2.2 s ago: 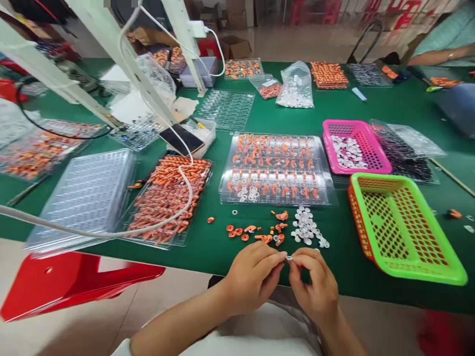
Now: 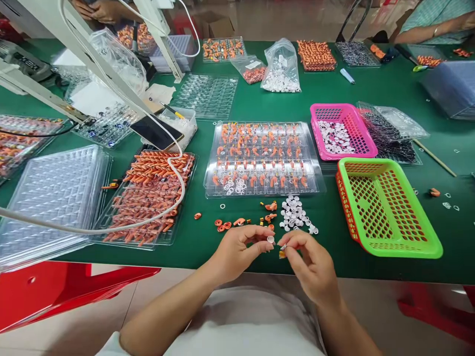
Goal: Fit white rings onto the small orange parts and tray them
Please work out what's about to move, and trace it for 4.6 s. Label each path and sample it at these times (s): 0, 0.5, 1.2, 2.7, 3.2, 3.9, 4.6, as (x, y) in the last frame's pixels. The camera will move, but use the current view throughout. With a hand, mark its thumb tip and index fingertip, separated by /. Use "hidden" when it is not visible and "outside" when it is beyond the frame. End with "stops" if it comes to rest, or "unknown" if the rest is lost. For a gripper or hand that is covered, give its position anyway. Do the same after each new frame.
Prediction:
small orange plastic shell with flex strip: hidden (286, 241) (286, 243) (279, 248) (278, 246) hidden hidden
left hand: (272, 244)/(275, 237) (270, 245)/(274, 240) (269, 246)/(273, 242) (268, 248)/(271, 251) (269, 250)/(276, 244) (207, 228)/(212, 222) (216, 220)/(219, 220)
right hand: (289, 249)/(287, 255) (276, 241)/(277, 250) (275, 243)/(276, 251) (277, 255)/(274, 248) (278, 253)/(272, 245) (288, 259)/(282, 259) (283, 256)/(277, 256)

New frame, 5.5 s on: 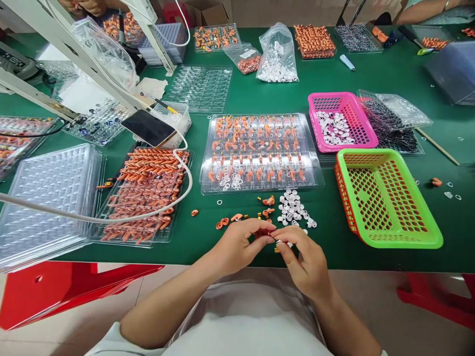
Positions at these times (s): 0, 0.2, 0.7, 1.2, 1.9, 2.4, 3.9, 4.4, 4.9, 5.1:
small orange plastic shell with flex strip: hidden (285, 240) (281, 239) (278, 238) (274, 239) hidden (271, 234) (270, 237) (273, 238) (279, 240)
small round orange cap: (264, 231) (269, 234) (271, 237) (272, 238) (272, 238) hidden hidden hidden hidden hidden
left hand: (271, 236)/(276, 230) (272, 239)/(275, 231) (275, 241)/(280, 234) (275, 242)/(281, 235) (272, 241)/(279, 236) (270, 242)/(275, 235) (263, 239)/(270, 239) (268, 239)/(271, 238) (269, 245)/(275, 242) (269, 244)/(274, 241)
right hand: (283, 246)/(276, 242) (287, 240)/(284, 239) (283, 238)/(282, 242) (281, 238)/(282, 244) (278, 238)/(282, 245) (275, 236)/(276, 240) (273, 237)/(272, 236) (274, 240)/(272, 244) (277, 240)/(275, 238) (277, 246)/(275, 240)

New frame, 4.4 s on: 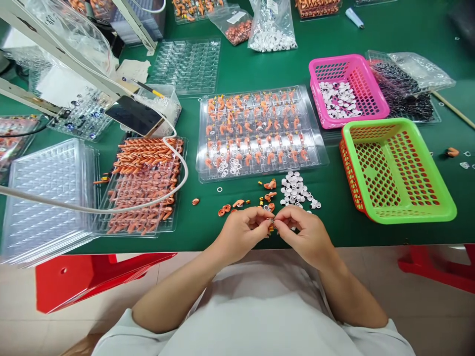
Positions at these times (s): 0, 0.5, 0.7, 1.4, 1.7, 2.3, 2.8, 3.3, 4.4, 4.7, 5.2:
small orange plastic shell with flex strip: (273, 221) (276, 221) (282, 223) (282, 224) (282, 226) (279, 225) (278, 228) (276, 233) (274, 243) (275, 231) (277, 220)
left hand: (271, 223)/(274, 221) (273, 228)/(278, 225) (272, 227)/(277, 224) (270, 226)/(278, 224) (271, 229)/(277, 226) (278, 223)/(277, 223) (273, 230)/(280, 224) (273, 232)/(282, 224) (274, 252)/(277, 241) (273, 235)/(276, 225) (270, 224)/(271, 216)
right hand: (277, 223)/(276, 227) (280, 223)/(278, 222) (281, 228)/(278, 223) (279, 229)/(279, 230) (280, 231)/(278, 231) (286, 227)/(283, 232) (284, 227)/(281, 233) (281, 229)/(277, 236) (280, 243)/(272, 250) (279, 229)/(274, 236) (275, 227)/(269, 213)

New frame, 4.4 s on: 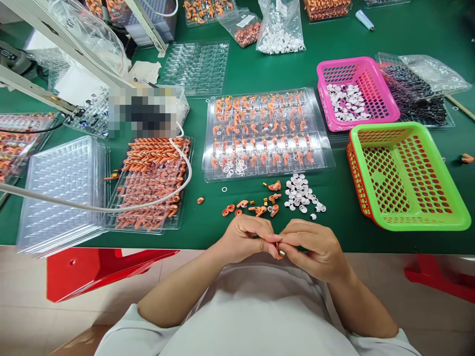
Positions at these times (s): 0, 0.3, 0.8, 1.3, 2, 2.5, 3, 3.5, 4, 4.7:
small orange plastic shell with flex strip: (278, 245) (280, 233) (282, 222) (287, 222) (291, 224) stops
left hand: (277, 255)/(281, 243) (277, 238)/(280, 227) (274, 226)/(275, 218) (274, 228)/(285, 225) (278, 231)/(288, 228) (279, 229)/(293, 222) (279, 229)/(287, 224) (276, 226)/(282, 221) (278, 230)/(279, 218) (276, 230)/(281, 219)
right hand: (284, 246)/(276, 252) (284, 231)/(278, 238) (279, 229)/(274, 215) (283, 226)/(282, 222) (283, 229)/(278, 218) (287, 224)/(285, 228) (286, 226)/(288, 234) (288, 226)/(289, 233) (288, 224)/(287, 228) (289, 227)/(293, 233)

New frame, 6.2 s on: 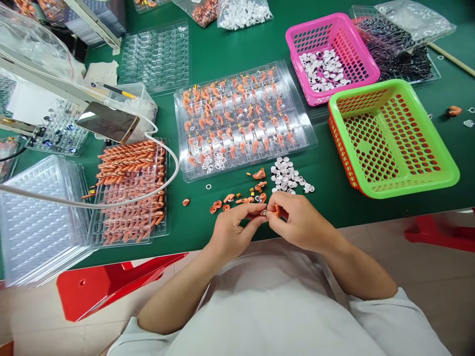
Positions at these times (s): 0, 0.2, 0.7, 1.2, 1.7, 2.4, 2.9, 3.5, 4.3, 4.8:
small orange plastic shell with flex strip: (275, 210) (276, 208) (278, 207) (277, 208) (272, 210) (266, 205) (271, 204) (272, 207) (271, 211) (268, 207)
left hand: (264, 216)/(268, 208) (264, 216)/(268, 208) (264, 214)/(267, 207) (265, 215)/(269, 208) (262, 216)/(265, 210) (258, 216)/(262, 211) (264, 217)/(267, 215) (261, 218)/(267, 218) (263, 213)/(265, 213) (266, 210)/(266, 209)
right hand: (272, 214)/(276, 219) (273, 213)/(276, 218) (273, 212)/(277, 217) (274, 212)/(277, 217) (269, 212)/(270, 218) (261, 213)/(264, 212) (269, 210)/(267, 206) (269, 212)/(266, 208) (277, 228)/(276, 198) (268, 214)/(268, 216)

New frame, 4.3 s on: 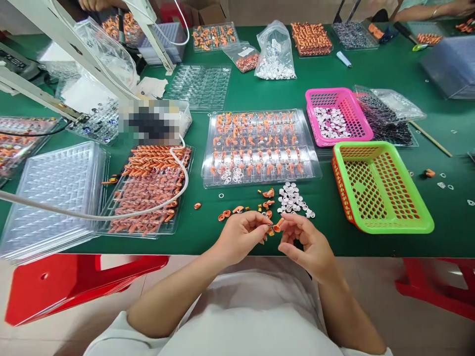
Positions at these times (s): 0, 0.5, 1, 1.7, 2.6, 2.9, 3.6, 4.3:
small orange plastic shell with flex strip: (278, 226) (276, 223) (283, 219) (279, 232) (277, 223) (279, 223) (282, 216) (280, 220)
small round orange cap: (276, 228) hidden hidden (279, 233) (276, 223) (276, 223) (280, 217) (277, 220)
left hand: (271, 227)/(273, 228) (274, 224)/(274, 224) (274, 233)/(275, 208) (279, 234)/(282, 233) (282, 228)/(280, 223) (285, 229)/(285, 223) (281, 219)/(283, 214) (279, 224)/(280, 219)
right hand: (281, 243)/(283, 216) (275, 229)/(274, 231) (290, 225)/(289, 225) (288, 232)/(281, 227) (286, 226)/(280, 220) (287, 227)/(282, 224) (285, 229)/(279, 224) (285, 230)/(282, 228)

